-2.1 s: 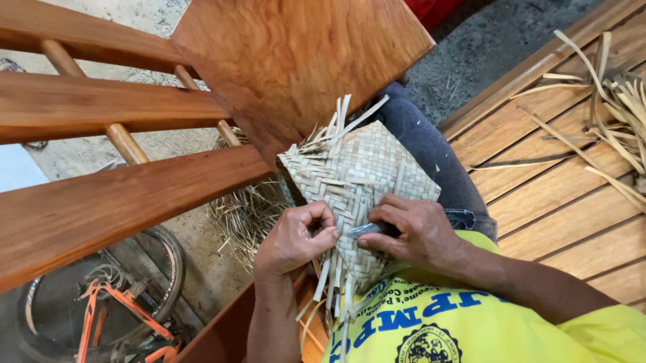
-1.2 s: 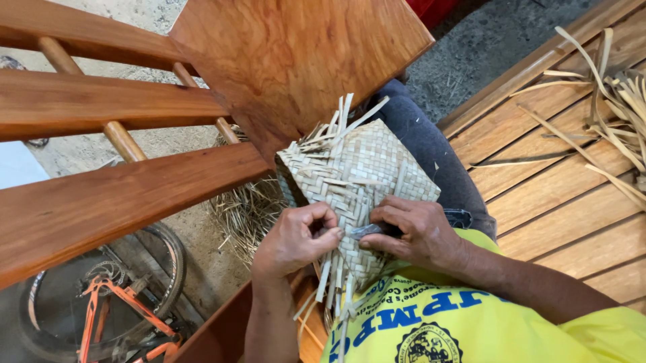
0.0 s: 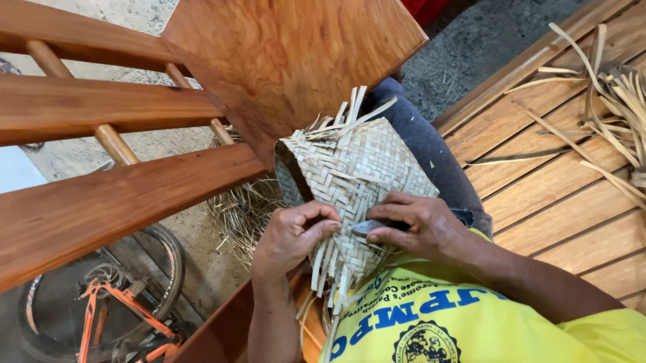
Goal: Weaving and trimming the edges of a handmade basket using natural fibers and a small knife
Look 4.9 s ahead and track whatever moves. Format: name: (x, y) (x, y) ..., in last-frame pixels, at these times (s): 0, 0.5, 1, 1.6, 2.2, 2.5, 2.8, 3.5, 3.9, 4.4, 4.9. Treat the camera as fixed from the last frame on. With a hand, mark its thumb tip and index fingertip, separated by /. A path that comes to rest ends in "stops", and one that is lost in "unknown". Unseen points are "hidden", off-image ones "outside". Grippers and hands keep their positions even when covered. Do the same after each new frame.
woven fiber basket: (353, 188) (352, 188) (352, 187) (354, 184) (356, 181) (357, 181) (356, 183) (356, 183) (356, 182) (356, 181) (340, 186)
small black-handled knife: (398, 224) (401, 217) (402, 217) (403, 215) (402, 225) (401, 230) (401, 232) (401, 232) (401, 231) (404, 229) (420, 184)
left hand: (344, 225)/(343, 220) (338, 224)/(337, 221) (340, 223)/(343, 219) (341, 222)/(341, 219) (347, 219)/(333, 193) (356, 215)/(338, 235) (345, 219)/(325, 238) (348, 221)/(331, 238) (348, 217)/(331, 235) (339, 211)/(340, 223) (339, 213)/(341, 232)
right hand: (368, 234)/(361, 215) (373, 226)/(370, 211) (374, 225)/(369, 209) (375, 224)/(372, 208) (372, 236)/(368, 218) (371, 243)/(366, 225) (372, 247)/(368, 229) (371, 247)/(366, 230) (370, 247)/(366, 230) (374, 242)/(370, 225) (365, 216)/(364, 204)

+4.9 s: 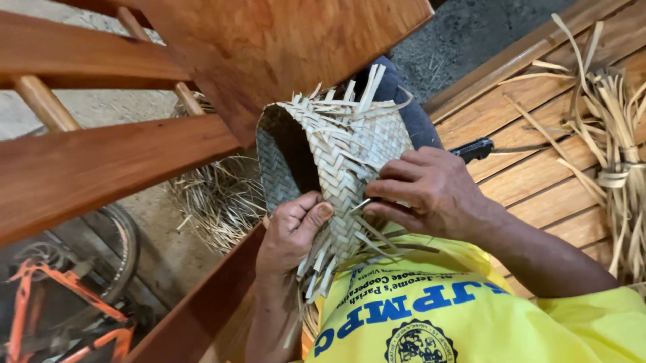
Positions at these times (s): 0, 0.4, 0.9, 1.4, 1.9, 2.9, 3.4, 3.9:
woven fiber basket: (333, 171) (321, 177) (328, 205) (348, 218) (354, 215) (345, 207) (343, 202) (341, 202)
small black-handled knife: (426, 175) (409, 195) (415, 256) (439, 285) (437, 282) (438, 280) (430, 270) (436, 273)
left hand: (329, 201)/(331, 222) (323, 219)/(321, 240) (346, 256)/(333, 270) (360, 255)/(353, 271) (363, 249)/(356, 267) (370, 252)/(359, 262) (363, 237)/(352, 253) (370, 239)/(358, 252)
right hand: (362, 207)/(361, 194) (353, 223)/(354, 212) (369, 261)/(367, 252) (388, 280)/(387, 269) (394, 271)/(394, 265) (396, 263)/(388, 247) (393, 255)/(387, 246) (399, 256)/(391, 242)

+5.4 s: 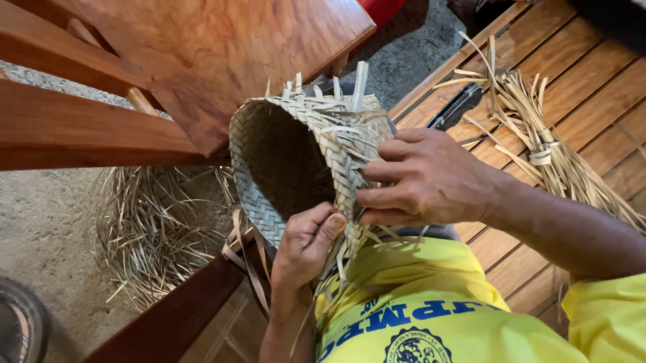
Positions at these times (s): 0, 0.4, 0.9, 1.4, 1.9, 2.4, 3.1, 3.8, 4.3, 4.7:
woven fiber basket: (313, 166) (312, 168) (313, 168) (315, 168) (331, 141) (320, 142) (308, 145) stops
small black-handled knife: (426, 139) (430, 133) (423, 137) (406, 172) (462, 190) (419, 192) (403, 184) (399, 181) (391, 182) (381, 185)
left hand: (342, 216)/(330, 237) (339, 216)/(328, 237) (340, 218)/(333, 237) (345, 225)/(331, 184) (326, 195)/(290, 158) (303, 208)/(292, 197) (304, 214)/(292, 200) (310, 205)/(293, 194) (313, 204)/(295, 190) (315, 204)/(287, 184)
right hand: (353, 224)/(374, 198) (356, 212)/(374, 190) (348, 219)/(381, 197) (350, 215)/(362, 202) (407, 210)/(392, 176) (355, 220)/(350, 199) (347, 214)/(336, 199) (340, 209)/(332, 202) stops

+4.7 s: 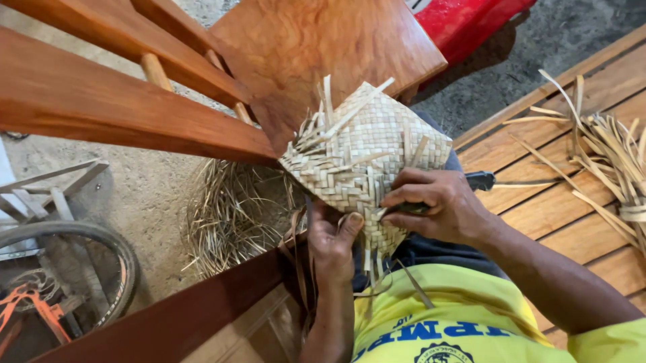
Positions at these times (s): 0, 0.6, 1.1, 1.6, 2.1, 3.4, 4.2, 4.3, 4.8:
small black-handled knife: (426, 203) (425, 200) (427, 198) (426, 198) (426, 199) (428, 199) (441, 199) (442, 199) (448, 203)
left hand: (364, 210)/(343, 190) (350, 226)/(357, 215) (357, 220)/(351, 221) (353, 222)/(345, 227) (353, 220)/(346, 223) (365, 218)/(357, 216) (366, 223)/(365, 214) (349, 217)/(338, 217) (356, 216)/(344, 246)
right hand: (382, 216)/(383, 209) (383, 221)/(383, 206) (381, 218)/(381, 205) (379, 215)/(382, 208) (379, 216)/(382, 209) (381, 217)/(382, 208) (389, 213)/(378, 202) (390, 213)/(380, 201) (397, 215)/(391, 206)

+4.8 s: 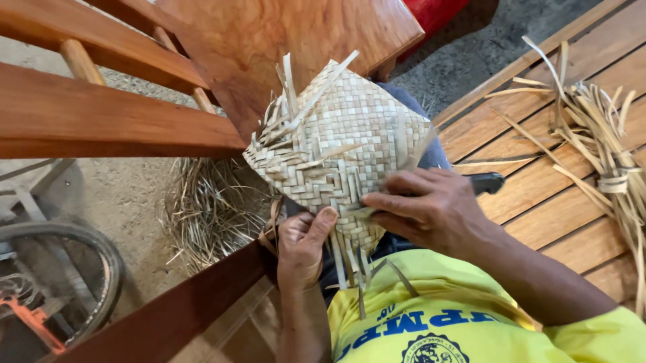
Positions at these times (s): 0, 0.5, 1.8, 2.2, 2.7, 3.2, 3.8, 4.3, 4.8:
woven fiber basket: (339, 147) (350, 158) (348, 171) (348, 170) (349, 168) stops
small black-handled knife: (424, 198) (410, 240) (390, 236) (391, 226) (384, 221) (383, 219) (389, 215) (385, 218) (384, 218)
left hand: (331, 211)/(320, 243) (341, 220)/(317, 245) (348, 232)/(343, 213) (352, 238)/(351, 231) (349, 224)/(349, 212) (334, 220)/(337, 231) (302, 221)/(310, 202) (323, 228)/(322, 219) (317, 218)/(315, 204)
right hand: (371, 212)/(364, 204) (393, 245)/(373, 223) (367, 242)/(366, 229) (362, 227)/(367, 227) (355, 222)/(363, 223) (355, 223)/(363, 222) (365, 221)/(370, 222) (360, 222)/(366, 226) (362, 224)/(365, 226)

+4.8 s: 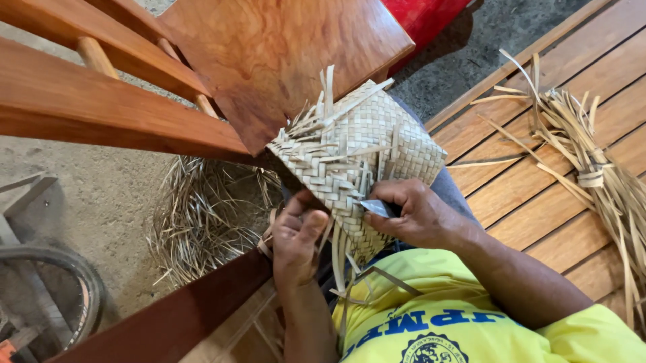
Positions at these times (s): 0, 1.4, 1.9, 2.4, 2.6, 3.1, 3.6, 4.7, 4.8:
woven fiber basket: (358, 159) (358, 157) (358, 156) (359, 155) (360, 155) (360, 155) (357, 160) (326, 144) (326, 145)
small black-handled knife: (390, 209) (390, 209) (389, 209) (389, 209) (389, 211) (391, 210) (403, 204) (368, 135) (368, 143)
left hand: (326, 210)/(321, 197) (337, 220)/(335, 215) (332, 226)/(319, 212) (329, 236)/(334, 228) (326, 237)/(333, 241) (329, 231)/(326, 229) (343, 252)/(337, 220) (338, 189)/(338, 187) (339, 190)/(338, 190)
right hand: (368, 216)/(372, 218) (367, 218)/(377, 219) (361, 214)/(375, 220) (362, 217)/(379, 221) (362, 217)/(380, 222) (363, 217)/(377, 221) (371, 214)/(378, 216) (339, 165)/(331, 144) (343, 180)/(336, 154)

